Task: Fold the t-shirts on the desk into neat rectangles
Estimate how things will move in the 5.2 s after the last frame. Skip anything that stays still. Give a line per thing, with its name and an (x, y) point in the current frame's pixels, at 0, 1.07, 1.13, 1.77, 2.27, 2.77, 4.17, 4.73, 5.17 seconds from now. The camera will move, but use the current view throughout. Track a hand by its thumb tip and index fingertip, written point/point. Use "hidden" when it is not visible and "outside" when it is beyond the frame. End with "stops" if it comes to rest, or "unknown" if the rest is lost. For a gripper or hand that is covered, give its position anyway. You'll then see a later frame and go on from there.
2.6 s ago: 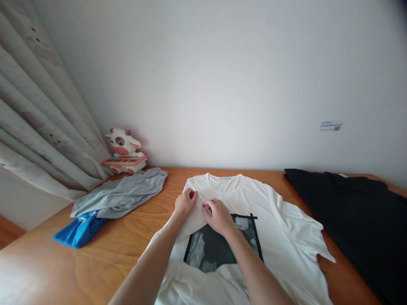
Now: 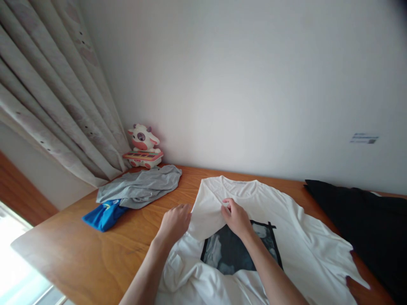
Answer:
white t-shirt with dark print: (245, 249) (244, 248) (246, 247) (246, 248) (239, 247) (236, 258) (238, 250) stops
left hand: (189, 214)/(191, 214) (194, 214)/(202, 206) (196, 209)/(202, 202) (214, 191)/(208, 182) (222, 212)/(219, 198) (221, 208)/(222, 201) (227, 207)/(229, 201) (286, 231)/(281, 222) (275, 218)/(268, 212)
right hand: (224, 207)/(223, 203) (196, 241)/(196, 231) (195, 243)/(195, 232) (190, 239)/(198, 239) (228, 199)/(222, 220) (248, 203)/(245, 214) (351, 230)/(355, 229) (286, 241)/(285, 222) (321, 260)/(315, 253)

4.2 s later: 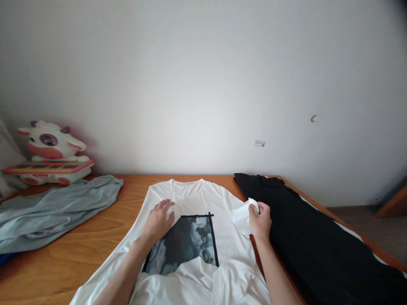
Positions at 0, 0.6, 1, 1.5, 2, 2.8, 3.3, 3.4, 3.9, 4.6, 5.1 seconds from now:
left hand: (173, 211)/(176, 205) (217, 218)/(216, 211) (209, 210)/(207, 206) (205, 215)/(203, 213) (198, 217)/(198, 208) (224, 247)/(227, 234) (199, 214)/(199, 210) (195, 213)/(192, 214) (198, 211)/(197, 215) (207, 222)/(212, 218) (235, 261)/(238, 242)
right hand: (253, 204)/(255, 203) (219, 226)/(218, 211) (238, 231)/(236, 227) (231, 232)/(240, 241) (232, 230)/(238, 230) (232, 216)/(229, 216) (230, 218)/(229, 219) (226, 225)/(230, 229) (231, 241)/(223, 239) (226, 220)/(222, 221) (231, 217)/(223, 213)

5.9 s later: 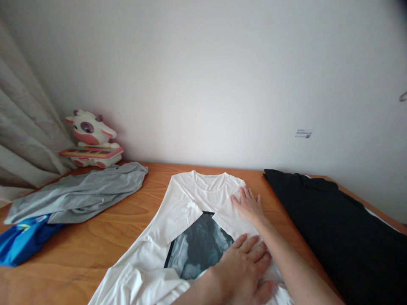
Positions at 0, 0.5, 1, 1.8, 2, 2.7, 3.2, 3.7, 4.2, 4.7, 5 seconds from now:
left hand: (280, 291)/(275, 254) (273, 287)/(272, 266) (242, 234)/(233, 216) (244, 236)/(234, 215) (243, 236)/(234, 215) (242, 236)/(234, 216) (236, 234)/(230, 214) (228, 223)/(221, 206) (217, 218)/(212, 203) (221, 220)/(219, 206) (217, 220)/(216, 211)
right hand: (233, 196)/(240, 188) (236, 193)/(239, 187) (234, 192)/(240, 185) (243, 192)/(245, 187) (239, 193)/(240, 192) (254, 213)/(252, 212) (252, 217)/(246, 212) (241, 223)/(234, 210) (236, 228)/(234, 214) stops

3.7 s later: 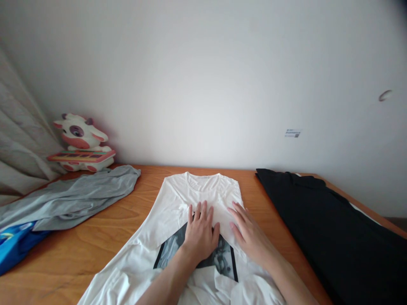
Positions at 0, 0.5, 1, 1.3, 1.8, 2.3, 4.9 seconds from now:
white t-shirt with dark print: (194, 249) (193, 250) (193, 249) (195, 251) (193, 257) (195, 265) (192, 266)
left hand: (219, 223)/(213, 207) (209, 219)/(205, 204) (213, 220)/(211, 207) (207, 221)/(208, 212) outside/(137, 281) outside/(129, 278) (78, 220)/(94, 222)
right hand: (232, 224)/(226, 210) (227, 228)/(226, 214) (228, 228)/(225, 214) (228, 228)/(225, 215) (232, 230)/(229, 223) outside (306, 236)/(288, 236)

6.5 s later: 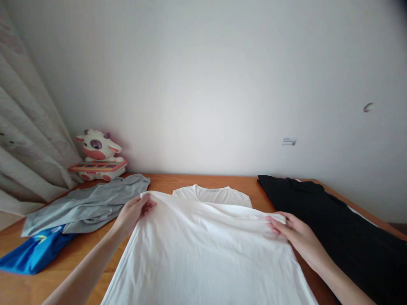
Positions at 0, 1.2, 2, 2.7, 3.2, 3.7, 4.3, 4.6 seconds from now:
white t-shirt with dark print: (209, 251) (210, 237) (210, 240) (212, 242) (210, 242) (210, 250) stops
left hand: (157, 194)/(155, 205) (164, 195)/(168, 182) (199, 201)/(200, 191) (149, 281)/(154, 275) outside/(120, 304) unknown
right hand: (271, 219)/(271, 217) (258, 200)/(253, 189) (227, 198)/(228, 191) (260, 265)/(254, 256) outside unknown

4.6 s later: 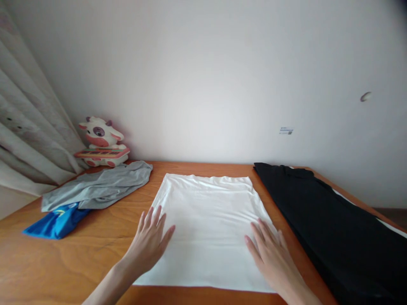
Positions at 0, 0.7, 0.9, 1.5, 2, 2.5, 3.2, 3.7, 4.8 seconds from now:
left hand: (171, 233)/(172, 215) (185, 205)/(182, 194) (180, 201)/(178, 193) (201, 188)/(207, 186) (201, 191)/(200, 184) (203, 191)/(200, 184) (199, 182)/(195, 179) (190, 182)/(187, 177) (178, 181)/(176, 176)
right hand: (245, 241)/(246, 223) (227, 213)/(231, 200) (236, 209)/(238, 199) (208, 192)/(203, 189) (210, 192)/(212, 185) (222, 184)/(220, 180) (220, 186)/(219, 185) (222, 186)/(223, 181) (239, 182)/(241, 178)

